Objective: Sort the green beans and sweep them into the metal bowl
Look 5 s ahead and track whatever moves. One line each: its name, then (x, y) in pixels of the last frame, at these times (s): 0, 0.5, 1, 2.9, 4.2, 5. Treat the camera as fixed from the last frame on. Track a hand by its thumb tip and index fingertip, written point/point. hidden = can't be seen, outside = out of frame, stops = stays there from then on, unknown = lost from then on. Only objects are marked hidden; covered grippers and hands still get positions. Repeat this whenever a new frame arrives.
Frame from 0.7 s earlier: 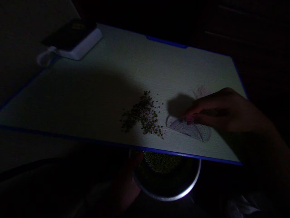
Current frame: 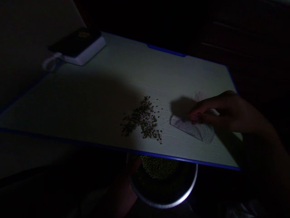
clear plastic protractor: (194, 128) (187, 115) (187, 113) (178, 126) (190, 136) (189, 127)
left hand: (138, 158)/(139, 154) (139, 152)/(150, 140) (141, 149)/(152, 138) unknown
right hand: (194, 120)/(189, 120) (189, 103)/(185, 105) (192, 102)/(187, 103) (177, 122)/(167, 122) (190, 130)/(181, 127) (187, 124)/(179, 123)

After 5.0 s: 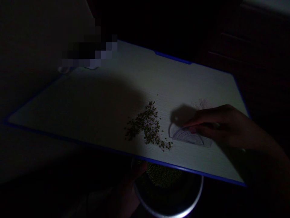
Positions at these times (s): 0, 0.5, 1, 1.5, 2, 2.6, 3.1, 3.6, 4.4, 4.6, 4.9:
clear plastic protractor: (193, 136) (191, 141) (193, 150) (188, 150) (191, 154) (189, 149) (189, 152) (185, 156) (191, 140) (186, 147) (193, 149)
left hand: (143, 161)/(154, 149) (142, 162)/(154, 150) (143, 163)/(154, 150) (143, 164)/(154, 152) (141, 164)/(147, 153) (142, 163)/(146, 154) (140, 163)/(148, 157) (143, 163)/(149, 153) (142, 163)/(148, 156) (142, 163)/(148, 153) (141, 163)/(148, 157)
right hand: (191, 133)/(183, 131) (190, 136)/(182, 135) (192, 146)/(183, 146) (189, 146)/(179, 145) (190, 150)/(181, 150) (190, 144)/(181, 142) (191, 148)/(180, 146) (184, 152)/(174, 149) (193, 136)/(183, 131) (186, 141)/(175, 137) (193, 143)/(183, 141)

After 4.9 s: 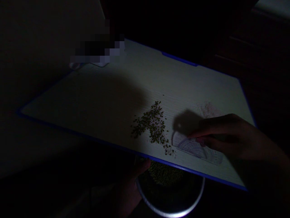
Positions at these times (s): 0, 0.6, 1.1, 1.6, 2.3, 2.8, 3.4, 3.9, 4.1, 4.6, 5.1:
clear plastic protractor: (198, 150) (196, 155) (194, 158) (195, 156) (193, 162) (195, 161) (190, 157) (188, 157) (186, 158) (180, 161) (200, 149)
left hand: (144, 161)/(151, 155) (145, 160)/(151, 154) (143, 161)/(150, 153) (143, 159)/(150, 149) (147, 160)/(152, 153) (147, 161)/(153, 153) (146, 161)/(154, 152) (146, 160)/(152, 153) (147, 161)/(153, 153) (146, 161)/(153, 153) (143, 160)/(149, 153)
right hand: (199, 144)/(188, 141) (196, 148)/(184, 145) (192, 152)/(180, 150) (194, 149)/(182, 149) (191, 156)/(181, 157) (193, 153)/(181, 152) (191, 151)/(179, 149) (188, 152)/(176, 149) (185, 153)/(173, 149) (180, 157)/(168, 156) (200, 142)/(189, 137)

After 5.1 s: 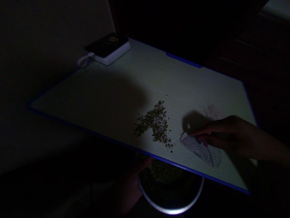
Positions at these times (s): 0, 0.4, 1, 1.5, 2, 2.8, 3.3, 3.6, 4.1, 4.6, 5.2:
clear plastic protractor: (202, 150) (191, 151) (198, 157) (194, 151) (191, 156) (192, 155) (190, 157) (189, 155) (184, 158) (191, 143) (198, 151)
right hand: (202, 142)/(191, 138) (191, 144)/(180, 139) (196, 151)/(184, 149) (194, 145)/(184, 141) (192, 149)/(181, 147) (192, 147)/(181, 144) (190, 150)/(179, 148) (189, 150)/(179, 148) (186, 152)/(176, 149) (194, 135)/(184, 131) (198, 142)/(189, 142)

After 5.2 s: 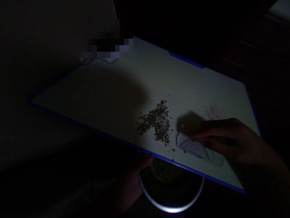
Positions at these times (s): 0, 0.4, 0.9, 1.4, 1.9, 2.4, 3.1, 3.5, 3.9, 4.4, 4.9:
clear plastic protractor: (201, 151) (200, 154) (199, 155) (198, 151) (211, 148) (203, 154) (192, 161) (201, 146) (199, 140) (190, 113) (188, 120)
right hand: (200, 143)/(191, 142) (199, 147)/(190, 147) (199, 147)/(189, 146) (199, 143)/(189, 140) (213, 141)/(203, 138) (202, 147)/(193, 145) (191, 154)/(183, 152) (199, 135)/(192, 132) (199, 127)/(191, 125) (193, 110)/(184, 106) (196, 117)/(187, 116)

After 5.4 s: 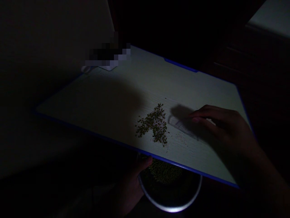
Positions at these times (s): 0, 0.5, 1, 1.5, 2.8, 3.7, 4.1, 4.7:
clear plastic protractor: (188, 128) (186, 137) (191, 144) (191, 149) (195, 147) (194, 145) (192, 144) (205, 126)
left hand: (146, 159)/(152, 154) (147, 159)/(152, 152) (145, 158)/(151, 150) (145, 158)/(149, 148) (145, 159)/(150, 152) stops
right hand: (195, 122)/(189, 121) (188, 127)/(180, 126) (190, 136)/(180, 136) (188, 143)/(181, 145) (192, 136)/(188, 135) (192, 133)/(189, 134) (191, 131)/(187, 133) (212, 117)/(207, 118)

